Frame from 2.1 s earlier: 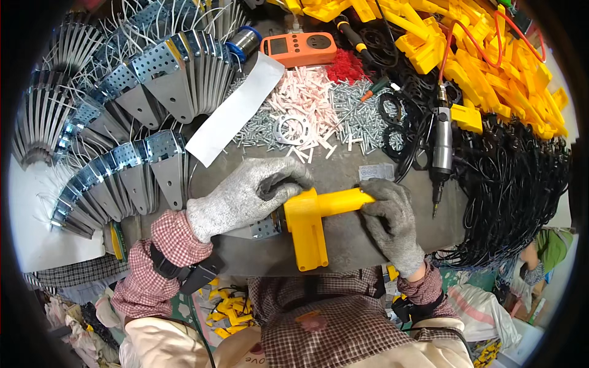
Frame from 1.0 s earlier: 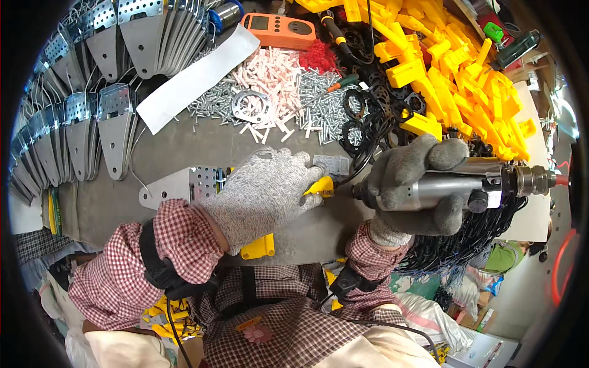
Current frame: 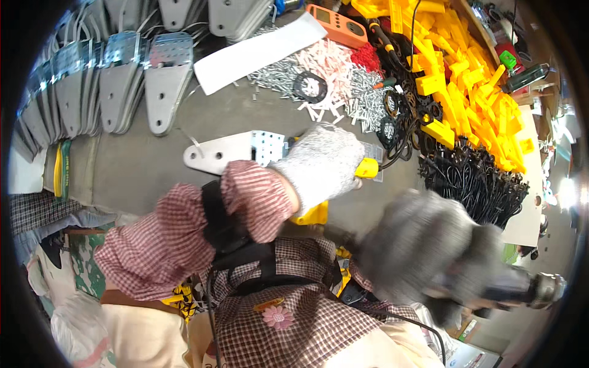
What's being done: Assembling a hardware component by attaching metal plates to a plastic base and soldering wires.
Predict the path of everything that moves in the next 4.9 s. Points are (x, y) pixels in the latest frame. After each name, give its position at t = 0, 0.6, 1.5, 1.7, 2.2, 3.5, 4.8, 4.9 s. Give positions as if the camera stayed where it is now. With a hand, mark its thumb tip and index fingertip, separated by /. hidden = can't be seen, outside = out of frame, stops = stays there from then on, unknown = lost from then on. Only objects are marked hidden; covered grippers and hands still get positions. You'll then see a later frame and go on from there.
yellow heating tool with metal plate and cord: (290, 161) (289, 164) (324, 154) (333, 194) (328, 215) (347, 165) stops
silver pneumatic screwdriver: (465, 276) (437, 260) (443, 112) (422, 154) hidden (421, 173) stops
left hand: (355, 182)/(345, 162) (357, 179)/(348, 163) (302, 174)/(301, 138) (300, 205)/(302, 160) (353, 202)/(336, 172) (345, 114)/(354, 101) (323, 150)/(321, 147) (322, 150)/(319, 148)
right hand: (450, 320)/(483, 279) (398, 304)/(418, 274) (450, 112)/(419, 88) (426, 153)/(425, 145) (452, 100)/(455, 100) (377, 127)/(374, 120) (340, 181)/(339, 170) (340, 182)/(339, 170)

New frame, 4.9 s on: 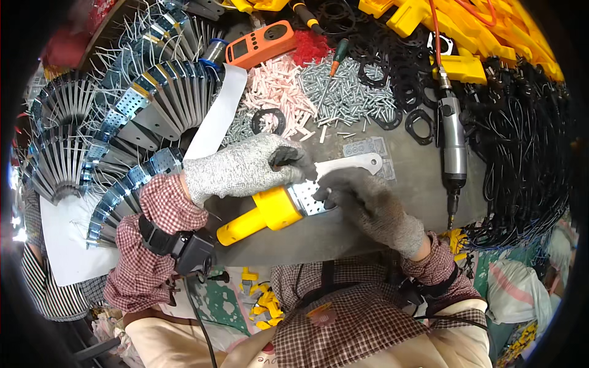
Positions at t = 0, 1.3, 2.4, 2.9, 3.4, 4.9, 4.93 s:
yellow heating tool with metal plate and cord: (278, 207) (285, 206) (274, 204) (276, 202) (277, 202) (273, 206) (266, 202)
silver pneumatic screwdriver: (453, 143) (453, 143) (423, 132) (398, 153) (387, 156) (376, 141) (376, 142)
left hand: (297, 179)/(303, 173) (310, 215)/(298, 178) (306, 205)/(289, 179) (306, 210)/(291, 186) (309, 214)/(291, 183) (296, 224)/(275, 176) (290, 229)/(265, 184)
right hand: (335, 199)/(327, 189) (319, 206)/(313, 195) (445, 122)/(428, 90) (408, 129)/(401, 113) (386, 139)/(379, 126) (382, 109)/(368, 84) (386, 110)/(372, 84)

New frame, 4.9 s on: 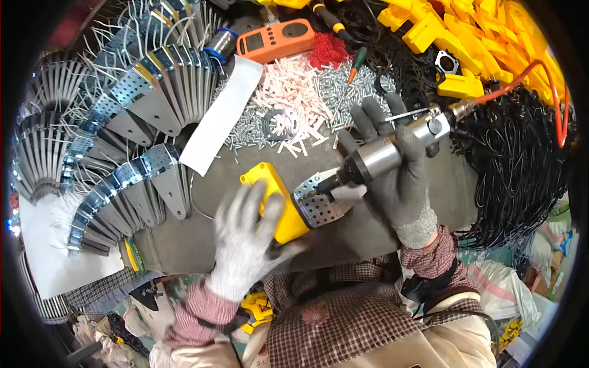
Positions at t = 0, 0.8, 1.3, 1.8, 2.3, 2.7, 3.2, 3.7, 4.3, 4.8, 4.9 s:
yellow heating tool with metal plate and cord: (284, 213) (275, 223) (274, 223) (275, 223) (272, 219) (265, 240) (265, 240) (274, 227) (278, 229) (284, 215) (289, 224)
silver pneumatic screwdriver: (388, 153) (382, 158) (378, 156) (375, 156) (379, 145) (443, 134) (453, 166) stops
green and yellow pliers: (133, 256) (133, 256) (133, 256) (133, 256) (133, 256) (133, 256) (165, 295) (377, 253) (326, 263) (371, 277) (367, 290)
left hand: (296, 237)/(274, 192) (260, 251)/(234, 233) (257, 253)/(233, 234) (258, 250)/(234, 232) (261, 242)/(234, 229) (227, 254)/(201, 227) (172, 311)/(173, 304) (307, 249)/(275, 197) (311, 254)/(286, 196) (310, 246)/(276, 192) (331, 266)/(313, 209)
right hand: (411, 127)/(390, 97) (405, 143)/(393, 121) (402, 136)/(390, 115) (396, 136)/(383, 112) (379, 132)/(380, 107) (443, 113)/(436, 94) (425, 196)/(426, 170) (374, 274)/(354, 247) (337, 277)/(321, 267) (375, 283)/(354, 271) (373, 302)/(347, 282)

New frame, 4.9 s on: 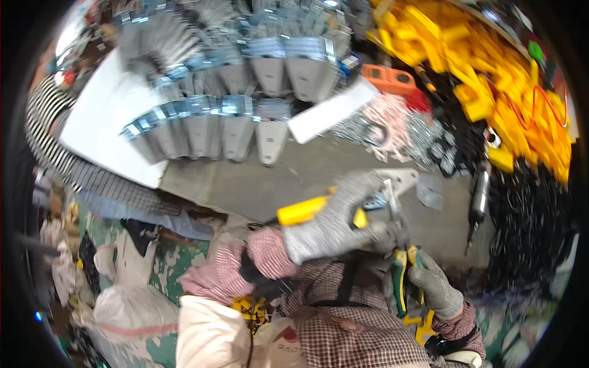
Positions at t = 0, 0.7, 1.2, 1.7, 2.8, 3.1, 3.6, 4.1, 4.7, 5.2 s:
yellow heating tool with metal plate and cord: (350, 207) (340, 203) (334, 209) (334, 212) (335, 215) (334, 218) (391, 200) (388, 254) (342, 192) (342, 192)
silver pneumatic screwdriver: (480, 191) (478, 187) (444, 184) (436, 181) (431, 186) (437, 184) (475, 189) (477, 196) stops
green and yellow pliers: (406, 262) (198, 178) stops
white sheet of green stickers: (333, 110) (333, 110) (333, 110) (333, 110) (333, 110) (333, 110) (333, 110) (333, 110) (313, 120) (345, 92)
left hand: (389, 226)/(389, 181) (220, 188)/(218, 190) (320, 229)/(326, 183) (318, 231)/(326, 185) (315, 233)/(325, 186) (312, 237)/(320, 194) (367, 212)/(375, 181) (340, 247)/(348, 234) (380, 119)/(366, 103) (343, 94)/(340, 82)
right hand: (412, 269)/(387, 259) (466, 201)/(486, 180) (462, 174)/(452, 157) (448, 169)/(443, 160) (448, 172)/(435, 160) (458, 167)/(440, 152) (475, 173)/(484, 164) (232, 199)/(225, 191) (407, 75)/(404, 71) (398, 70)/(397, 71)

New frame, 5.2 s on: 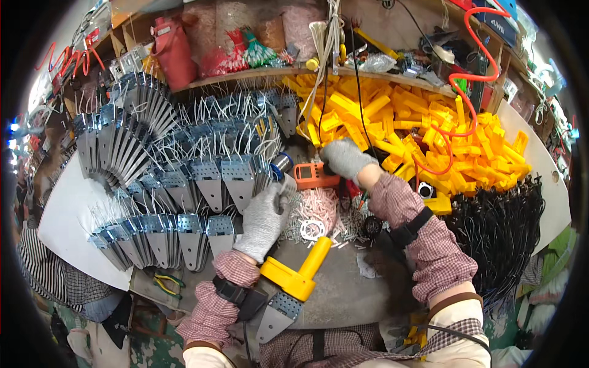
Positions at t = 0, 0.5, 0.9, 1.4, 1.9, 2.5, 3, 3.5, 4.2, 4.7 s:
yellow heating tool with metal plate and cord: (296, 283) (296, 283) (296, 283) (296, 283) (296, 283) (296, 265) (209, 362) outside hidden hidden
white sheet of green stickers: (285, 195) (283, 216) (288, 208) (266, 231) stops
metal heating plate with perforated bracket: (221, 236) (221, 236) (221, 236) (221, 236) (221, 236) (221, 236) (221, 236) (221, 236) (343, 298) (338, 291)
black gasket ring: (313, 229) (313, 229) (313, 229) (313, 229) (313, 229) (313, 229) (313, 229) (313, 229) (313, 229) (305, 218)
left hand: (283, 200)/(279, 188) (283, 203)/(282, 197) (284, 206)/(284, 197) (294, 331)/(294, 304) (292, 338)/(291, 312) (330, 281)/(323, 247) outside/(218, 365) outside (325, 301)/(327, 280) (318, 303)/(303, 261)
right hand: (331, 161)/(330, 161) (310, 190)/(313, 171) (294, 204)/(295, 193) (288, 245)/(289, 235) (325, 167)/(314, 165) (330, 162)/(328, 152) (299, 339)/(263, 318) (316, 325)/(312, 320) (336, 362)/(326, 357) (311, 232)/(310, 226)

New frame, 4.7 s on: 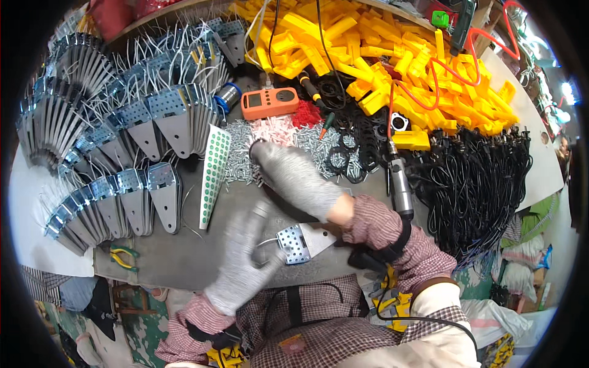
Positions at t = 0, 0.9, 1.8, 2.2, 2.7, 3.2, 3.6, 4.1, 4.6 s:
metal heating plate with perforated bracket: (306, 241) (293, 251) (318, 239) (313, 243) (313, 243) (313, 243) (307, 243) (306, 242) (312, 241)
yellow plastic handle housing: hidden hidden (373, 62) (302, 181) (312, 202) (263, 248) (265, 250) stops
black gasket ring: (260, 152) (262, 251) (284, 249) (287, 248) (287, 248) (287, 248) (281, 248) (282, 248) hidden
left hand: (285, 256)/(260, 205) (269, 275)/(257, 230) (283, 269)/(262, 215) (258, 215)/(248, 200) (249, 220)/(253, 213) (253, 231)/(243, 235) (254, 246)/(256, 226) (280, 303)/(267, 221) (274, 297)/(288, 241)
right hand: (269, 169)/(267, 161) (290, 269)/(277, 228) (403, 86)/(386, 85) (339, 197)/(325, 168) (339, 195)/(323, 187) (330, 254)/(326, 211) (337, 187)/(337, 168) (333, 170)/(334, 160) (331, 179)/(328, 170)

